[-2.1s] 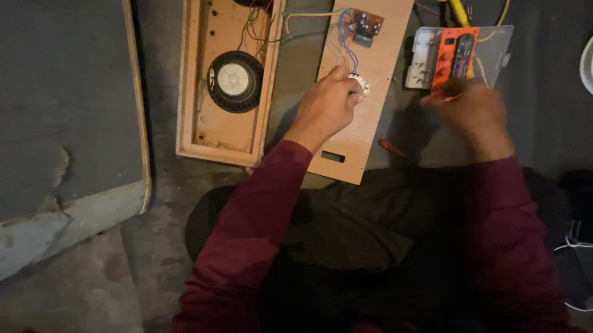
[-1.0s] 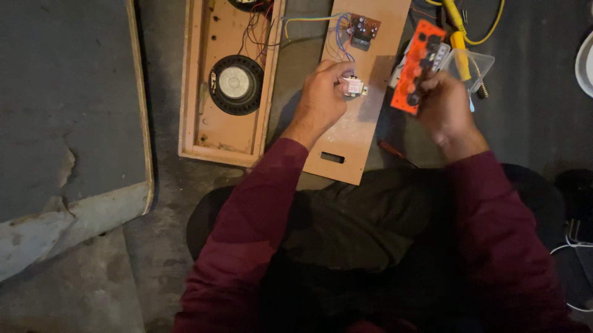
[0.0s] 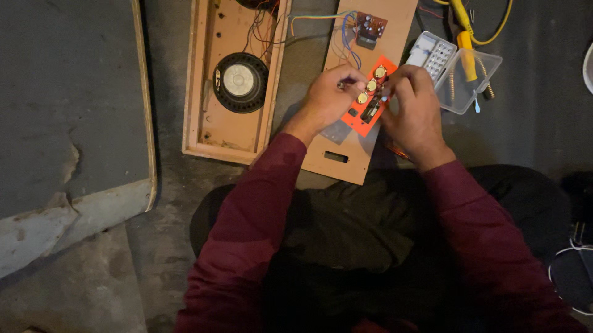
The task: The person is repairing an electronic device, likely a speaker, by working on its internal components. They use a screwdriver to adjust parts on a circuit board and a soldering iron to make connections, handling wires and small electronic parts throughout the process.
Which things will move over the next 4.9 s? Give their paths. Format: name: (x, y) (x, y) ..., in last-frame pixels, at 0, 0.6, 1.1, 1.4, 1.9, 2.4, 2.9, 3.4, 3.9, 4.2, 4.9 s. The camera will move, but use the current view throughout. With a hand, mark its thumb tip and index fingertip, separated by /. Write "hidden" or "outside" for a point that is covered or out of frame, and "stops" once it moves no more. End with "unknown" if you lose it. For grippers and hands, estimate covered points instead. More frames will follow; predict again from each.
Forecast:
left hand: (362, 85)/(362, 82) (357, 79)/(355, 77) (356, 80)/(352, 77) (356, 79)/(351, 76) (354, 78)/(349, 77) (352, 79)/(348, 76) (352, 78)/(354, 75) (352, 81)/(353, 77) stops
right hand: (382, 103)/(391, 89) (380, 99)/(385, 86) (382, 98)/(387, 78) (380, 98)/(388, 76) (381, 98)/(396, 62) (382, 94)/(388, 69) (381, 94)/(386, 71) (380, 95)/(385, 72) (377, 96)/(383, 72) (375, 99)/(380, 76) (378, 93)/(380, 78)

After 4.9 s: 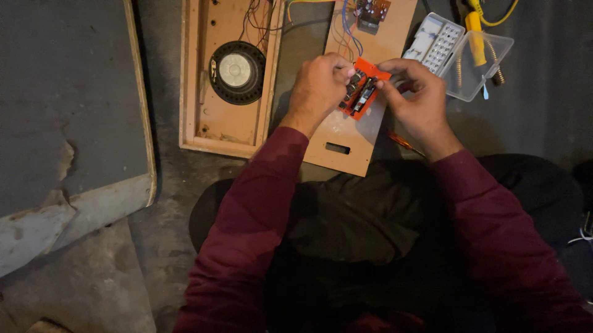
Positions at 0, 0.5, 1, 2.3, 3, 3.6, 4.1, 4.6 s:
left hand: (350, 69)/(350, 69) (353, 65)/(350, 65) (348, 70)/(347, 65) (350, 69)/(349, 66) (352, 73)/(347, 62) (352, 76)/(351, 71) (350, 75)/(346, 49) (346, 81)/(335, 80)
right hand: (379, 83)/(382, 66) (381, 82)/(384, 66) (379, 82)/(383, 67) (379, 84)/(382, 68) (383, 79)/(383, 68) (382, 80)/(386, 71) (383, 77)/(388, 69) (391, 73)/(399, 55)

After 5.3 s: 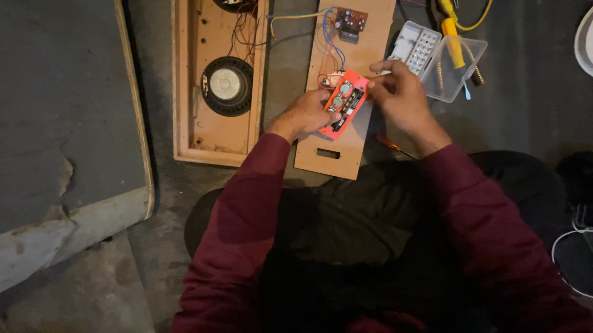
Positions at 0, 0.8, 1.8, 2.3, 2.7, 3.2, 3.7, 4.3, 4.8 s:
yellow soldering iron: (448, 7) (441, 8) (412, 44) (428, 34) (428, 26) (418, 18) (425, 28) (477, 62) (446, 48)
right hand: (373, 86)/(374, 71) (436, 43)/(454, 13) (464, 30)/(465, 31) (492, 13)/(498, 5) (497, 16)/outside (472, 24)/outside (518, 21)/outside (569, 21)/(530, 31) (475, 39)/(542, 9)

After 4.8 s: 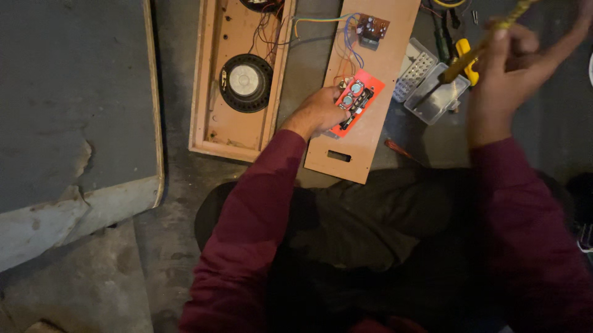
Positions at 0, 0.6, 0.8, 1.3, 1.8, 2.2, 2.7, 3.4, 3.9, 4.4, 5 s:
yellow soldering iron: (471, 56) (500, 50) (477, 51) (459, 53) (453, 54) (452, 52) (452, 53) (460, 50) (460, 54) (460, 63) (450, 74)
right hand: (499, 49)/(570, 23) (506, 32)/(483, 54) (514, 26)/(488, 43) (467, 43)/(462, 37) (441, 52)/(447, 49) (443, 48)/(450, 47) (452, 42)/(456, 41) (476, 26)/(457, 45) (486, 24)/(460, 45) (492, 34)/(461, 62) (485, 49)/(444, 75)

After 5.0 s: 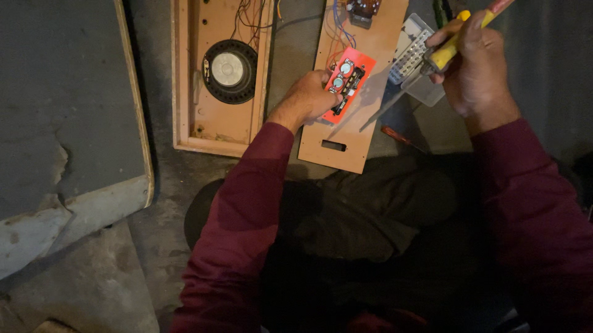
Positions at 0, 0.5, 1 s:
yellow soldering iron: (447, 54) (448, 57) (435, 68)
right hand: (484, 25)/(440, 55) (485, 29)/(445, 59) (477, 42)/(429, 66)

